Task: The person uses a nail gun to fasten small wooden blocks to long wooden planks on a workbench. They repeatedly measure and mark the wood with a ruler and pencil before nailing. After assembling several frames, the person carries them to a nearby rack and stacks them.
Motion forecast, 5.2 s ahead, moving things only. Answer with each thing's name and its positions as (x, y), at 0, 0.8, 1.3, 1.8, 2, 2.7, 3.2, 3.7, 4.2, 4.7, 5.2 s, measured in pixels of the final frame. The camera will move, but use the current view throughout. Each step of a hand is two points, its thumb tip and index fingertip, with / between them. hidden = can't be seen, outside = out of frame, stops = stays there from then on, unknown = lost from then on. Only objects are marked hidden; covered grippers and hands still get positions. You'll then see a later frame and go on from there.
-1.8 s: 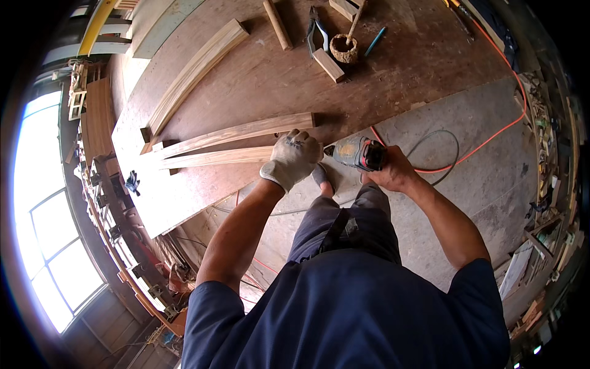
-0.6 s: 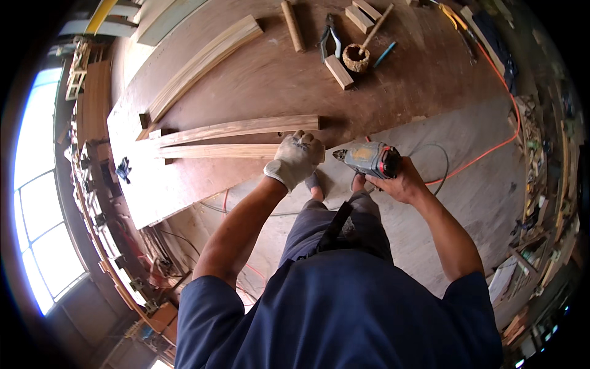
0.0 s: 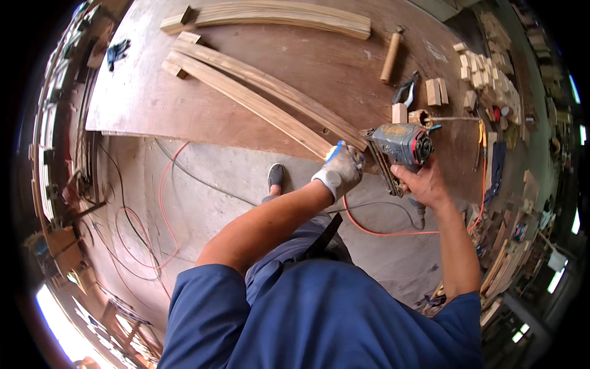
grey pneumatic nail gun: (400, 149) (367, 129) (356, 122) (345, 121) (343, 122) (352, 116) (424, 180) (432, 154) (439, 170) (445, 175) (445, 175)
long wooden plank with end blocks: (254, 103) (253, 102) (248, 102) (246, 102) (247, 102) (246, 102) (260, 105) (248, 108) (229, 96) (162, 88) (159, 89)
left hand: (355, 167)/(354, 159) (367, 146)/(373, 139) (358, 133)/(372, 134) (358, 129)/(374, 131) (357, 129)/(373, 130) (367, 141)/(378, 145) (335, 150)/(335, 148) (331, 151)/(328, 147) (323, 148)/(325, 142) (199, 115)/(212, 106) (271, 132)/(286, 110)
right hand: (395, 169)/(396, 156) (361, 144)/(372, 141) (354, 138)/(379, 141) (348, 136)/(372, 134) (345, 135)/(370, 132) (353, 135)/(379, 135) (425, 200)/(434, 199) (432, 173)/(442, 161) (419, 176)/(432, 163) (351, 157)/(374, 136) (367, 144)/(379, 144)

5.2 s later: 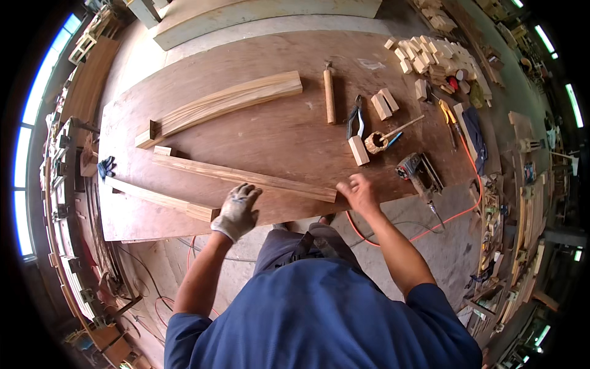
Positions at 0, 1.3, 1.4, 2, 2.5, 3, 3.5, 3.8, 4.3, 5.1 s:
small wooden block: (359, 150) (347, 160) (347, 161) (352, 153) (356, 154) (363, 156) (359, 154) (359, 154) (358, 153) (352, 149)
wooden glue stick: (402, 127) (409, 129) (407, 131) (417, 143) (413, 145) (420, 143) (420, 157) (423, 157) (421, 161) (416, 175)
left hand: (256, 210)/(261, 189) (339, 152)/(353, 155) (340, 152)/(354, 155) (345, 145)/(358, 147) (350, 144)/(362, 147) (355, 147)/(368, 149) (352, 145)/(364, 147) (352, 144)/(363, 147) (351, 144)/(363, 145) (344, 141)/(358, 142)
right hand: (339, 186)/(351, 180) (394, 129)/(392, 135) (393, 130)/(392, 136) (412, 139)/(406, 143) (425, 146)/(417, 149) (419, 143)/(410, 145) (411, 160)/(403, 160) (416, 162)/(408, 161) (411, 165)/(404, 163) (403, 185)/(399, 180)

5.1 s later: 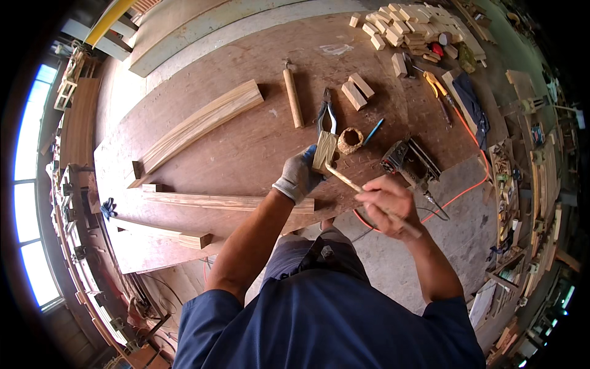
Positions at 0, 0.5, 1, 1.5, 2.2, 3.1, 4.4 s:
grey pneumatic nail gun: (409, 162) (409, 162) (409, 162) (409, 162) (409, 162) (409, 162) (419, 171)
small wooden block: (324, 152) (323, 156) (325, 155) (326, 152) (328, 157) (306, 172) (307, 206)
wooden glue stick: (371, 197) (376, 138) (390, 144) (385, 171) (396, 153) (387, 137) (380, 129)
left hand: (312, 146)/(328, 143) (310, 150)/(326, 149) (314, 150)/(331, 148) (313, 146)/(330, 145) (316, 151)/(334, 149) (303, 173)/(308, 165) (303, 215)/(308, 194)
right hand: (373, 196)/(367, 192) (364, 135)/(364, 137) (407, 141)/(399, 143) (392, 166)/(381, 166) (399, 150)/(389, 149) (382, 131)/(379, 134) (404, 177)/(413, 158)

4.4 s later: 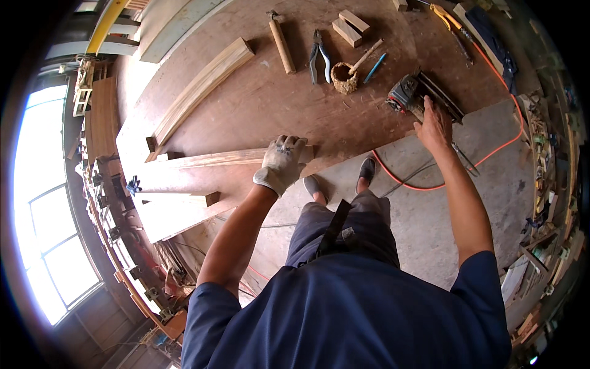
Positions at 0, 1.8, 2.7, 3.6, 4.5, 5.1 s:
grey pneumatic nail gun: (417, 96) (357, 165) (352, 165) (344, 164) (351, 159) (352, 160)
left hand: (303, 164)/(306, 140) (314, 164)/(315, 159) (316, 163)/(316, 158) (317, 160)/(316, 159) (314, 165)/(313, 162) (313, 165)/(313, 161)
right hand: (419, 118)/(427, 96) (363, 185)/(361, 176) (359, 183)/(359, 172) (368, 176)/(369, 164) (368, 172)/(361, 162) (369, 183)/(359, 161)

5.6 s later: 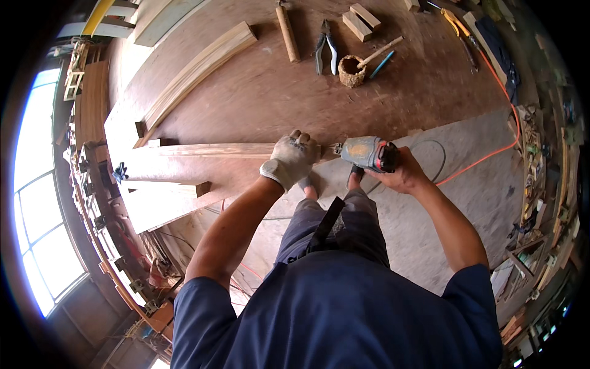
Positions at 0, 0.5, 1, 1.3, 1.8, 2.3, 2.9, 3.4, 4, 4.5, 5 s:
grey pneumatic nail gun: (369, 154) (327, 121) (264, 120) (251, 127) (237, 139) (237, 140) (235, 141) (237, 141) (314, 123) (421, 84) (427, 97)
long wooden plank with end blocks: (229, 150) (224, 149) (221, 146) (214, 148) (217, 145) (218, 144) (219, 143) (214, 146) (222, 146) (216, 148) (215, 147)
small wooden block: hidden hidden (302, 146) (290, 151) (296, 151) (297, 150) (301, 149) (293, 153) (326, 149) (320, 146) (319, 146)
left hand: (314, 157)/(312, 155) (319, 153)/(319, 144) (329, 134)/(334, 128) (297, 116)/(309, 111) (296, 115)/(306, 109) (298, 115)/(304, 105) (299, 116)/(308, 104) (294, 115)/(300, 106) (316, 141)/(316, 141) (304, 143)/(304, 139) (303, 137)/(302, 136)
right hand: (371, 171)/(371, 159) (341, 140)/(343, 128) (282, 135)/(298, 124) (274, 137)/(294, 129) (262, 139)/(268, 129) (261, 139)/(267, 128) (260, 139)/(265, 129) (262, 139)/(268, 128) (333, 143)/(352, 128) (434, 105)/(435, 81) (365, 140)/(369, 126)

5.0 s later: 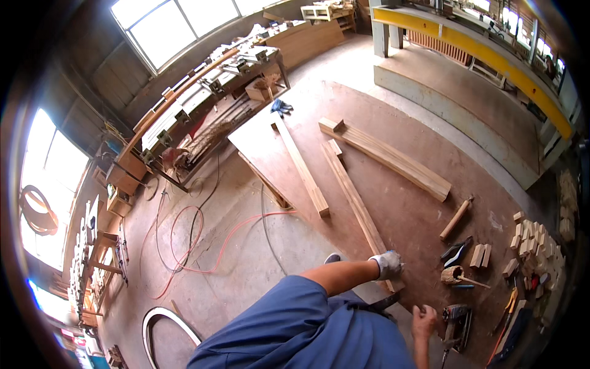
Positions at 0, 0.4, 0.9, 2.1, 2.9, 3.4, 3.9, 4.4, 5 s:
long wooden plank with end blocks: (300, 166) (300, 166) (300, 161) (310, 169) (307, 175) (304, 177) (295, 177) (289, 159) (288, 145)
long wooden plank with end blocks: (358, 208) (353, 193) (333, 168) (330, 166) (328, 168) (323, 171) (310, 170) (306, 159) (302, 142)
pair of wooden planks with end blocks: (387, 156) (387, 156) (387, 156) (387, 156) (387, 156) (387, 156) (387, 156) (387, 156) (365, 137)
small wooden block: (394, 284) (398, 274) (370, 224) (365, 221) (360, 219) (348, 223) (323, 232) (295, 212) (276, 189)
left hand: (396, 271)/(394, 269) (392, 261)/(394, 259) (333, 218)/(327, 187) (352, 230)/(352, 212) (329, 209)/(320, 192) (324, 198)/(301, 190) (326, 201)/(294, 187) (306, 188)/(287, 165) (293, 171)/(288, 148)
right hand: (417, 309)/(425, 305) (399, 279)/(403, 275) (366, 236)/(383, 225) (368, 232)/(376, 217) (363, 232)/(373, 215) (351, 235)/(359, 220) (331, 252)/(335, 241) (408, 199)/(418, 187) (402, 238)/(419, 223)

